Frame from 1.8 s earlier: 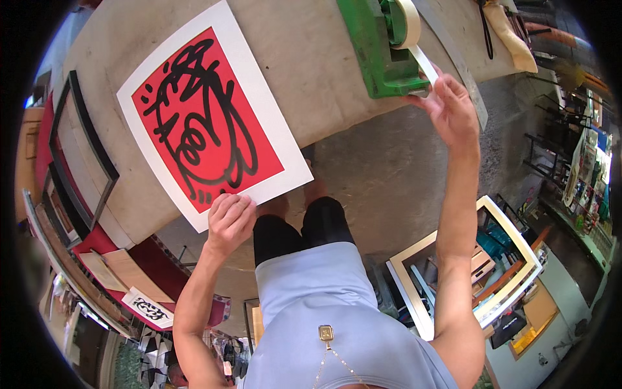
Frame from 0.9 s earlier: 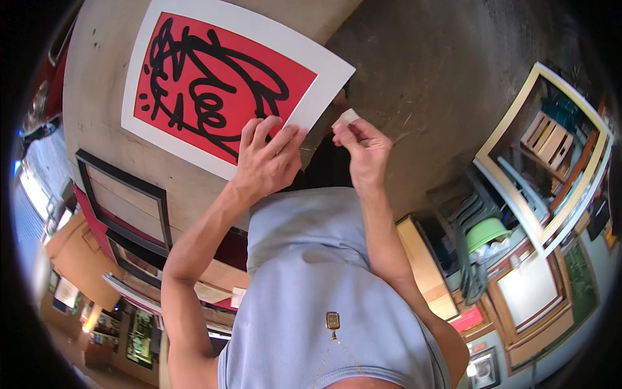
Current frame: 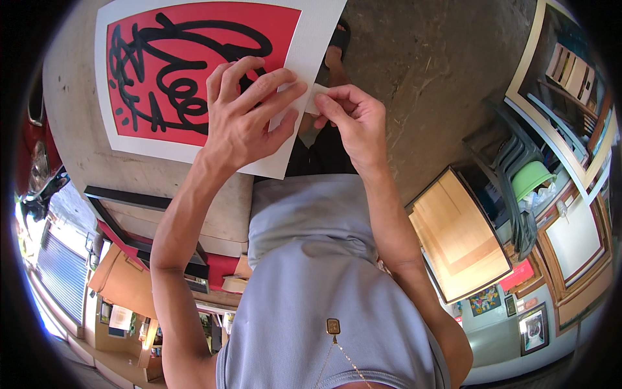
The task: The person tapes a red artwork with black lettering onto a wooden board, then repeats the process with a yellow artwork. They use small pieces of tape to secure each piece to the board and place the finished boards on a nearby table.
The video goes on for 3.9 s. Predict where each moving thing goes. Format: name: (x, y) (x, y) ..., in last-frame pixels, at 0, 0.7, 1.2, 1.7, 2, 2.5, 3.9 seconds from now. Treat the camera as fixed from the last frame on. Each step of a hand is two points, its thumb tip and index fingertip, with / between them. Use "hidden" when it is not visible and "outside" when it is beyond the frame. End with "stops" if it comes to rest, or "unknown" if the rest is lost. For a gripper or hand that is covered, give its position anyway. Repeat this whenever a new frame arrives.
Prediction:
right hand: (317, 96)/(316, 97) (312, 98)/(314, 97) (306, 100)/(312, 94) (313, 91)/(313, 83) (313, 86)/(311, 83) (313, 83)/(311, 81) (307, 110)/(303, 110)

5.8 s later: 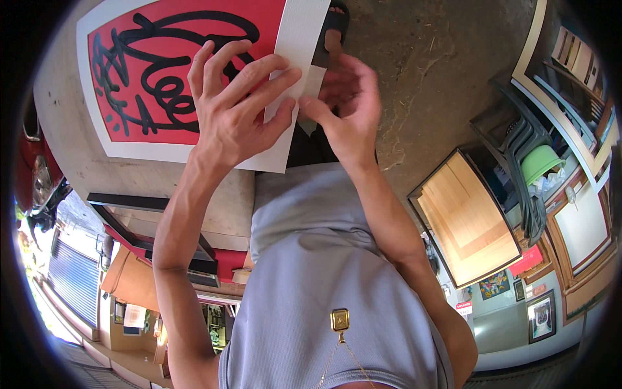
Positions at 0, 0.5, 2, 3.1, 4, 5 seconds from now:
red artwork with black lettering and white mat: (177, 66) (176, 63) (178, 60) (177, 72) (187, 62) (222, 36)
left hand: (279, 95)/(295, 73) (279, 89)/(295, 69) (278, 89)/(293, 69) (305, 90)/(304, 81) (189, 145)/(188, 142) (126, 67)/(121, 60)
right hand: (306, 92)/(331, 62) (304, 72)/(304, 73) (303, 66)/(295, 63) (340, 56)/(303, 70) outside (330, 45)/(334, 46)

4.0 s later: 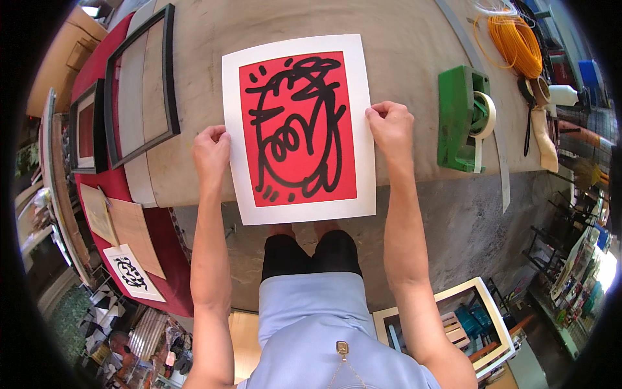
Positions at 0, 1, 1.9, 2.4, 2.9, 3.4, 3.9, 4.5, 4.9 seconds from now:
red artwork with black lettering and white mat: (296, 128) (314, 145) (319, 143) (321, 147) (316, 153) stops
small piece of masking tape: hidden hidden (460, 176) (331, 230) (323, 221) stops
left hand: (224, 133)/(222, 128) (296, 71)/(302, 62) (295, 208)/(312, 208) (294, 213)/(320, 208) (299, 211)/(321, 208) (300, 211)/(322, 208) (300, 211)/(322, 208) (308, 212)/(323, 207) (310, 211)/(323, 206)
right hand: (370, 108)/(372, 110) (328, 218)/(326, 218) (469, 175)/(470, 170) (323, 232)/(334, 221) (325, 222)/(324, 219) (325, 220)/(324, 217) unknown

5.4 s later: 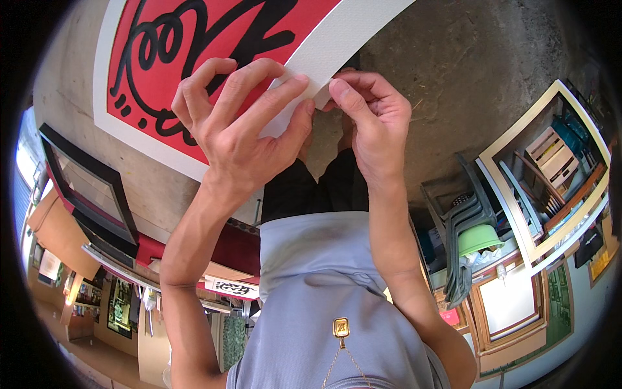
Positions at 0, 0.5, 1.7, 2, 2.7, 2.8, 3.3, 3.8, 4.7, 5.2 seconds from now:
red artwork with black lettering and white mat: (214, 24) (214, 25) (213, 27) (213, 28) (214, 27) (215, 27) (214, 26) (212, 27) (220, 11) (227, 29)
left hand: (297, 101)/(301, 82) (295, 100)/(301, 84) (286, 112)/(301, 79) (286, 112)/(301, 80) (284, 114)/(304, 81) (283, 114)/(303, 81) (279, 113)/(301, 80) (282, 113)/(299, 78) (310, 135)/(281, 65) (118, 24)/(120, 20)
right hand: (334, 85)/(331, 76) (332, 84)/(331, 79) (319, 91)/(374, 45) (318, 92)/(377, 45) (325, 86)/(325, 90) (314, 100)/(313, 102) (323, 92)/(319, 91) (320, 92)/(310, 80) (331, 81)/(308, 67) (333, 77)/(325, 64)

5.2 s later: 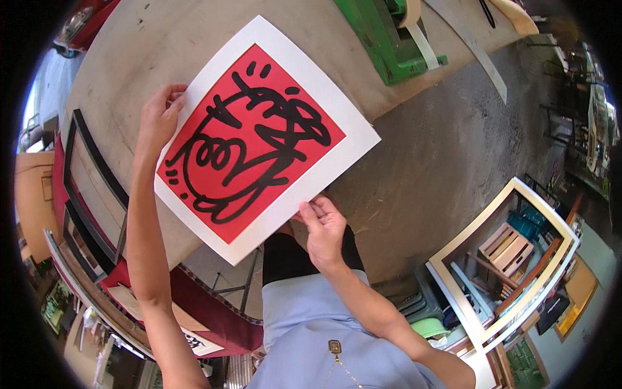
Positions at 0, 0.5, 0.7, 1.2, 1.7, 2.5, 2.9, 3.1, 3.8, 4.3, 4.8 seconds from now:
red artwork with black lettering and white mat: (248, 144) (245, 160) (251, 163) (248, 142) (244, 138) stops
small piece of masking tape: hidden hidden hidden hidden (429, 75) (303, 205) (299, 203) (299, 203) (301, 202) (301, 203) (299, 207)
left hand: (181, 97)/(181, 90) (225, 240)/(219, 224) (276, 235)/(266, 221) (287, 209)/(287, 197) (323, 256)/(317, 245) (278, 206)/(285, 199) (280, 207)/(285, 202) (279, 208)/(285, 201) (285, 203)/(285, 201) stops
right hand: (303, 202)/(301, 192) (265, 81)/(257, 69) (195, 97)/(190, 87) (430, 51)/(418, 56) (426, 81)/(422, 78) (301, 209)/(311, 190) (302, 203)/(302, 199) (303, 203)/(303, 199) (301, 202)/(303, 199) (299, 208)/(309, 201) (304, 201)/(323, 189)

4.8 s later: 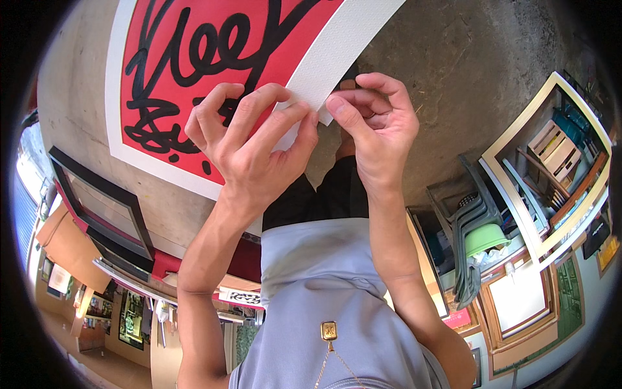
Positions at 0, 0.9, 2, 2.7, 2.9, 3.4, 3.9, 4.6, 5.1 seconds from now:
red artwork with black lettering and white mat: (218, 49) (218, 50) (219, 55) (219, 50) (219, 50) (219, 49) (224, 55) (233, 37) outside
left hand: (301, 115)/(303, 106) (301, 116)/(302, 106) (297, 134)/(303, 115) (294, 130)/(303, 109) (293, 129)/(303, 112) (291, 130)/(300, 108) (295, 126)/(301, 110) (240, 141)/(215, 158) (220, 120)/(213, 116)
right hand: (331, 102)/(357, 78) (330, 101)/(360, 73) (324, 110)/(357, 89) (320, 110)/(322, 113) (325, 105)/(325, 105) (314, 111)/(310, 104) (334, 97)/(306, 85) outside outside

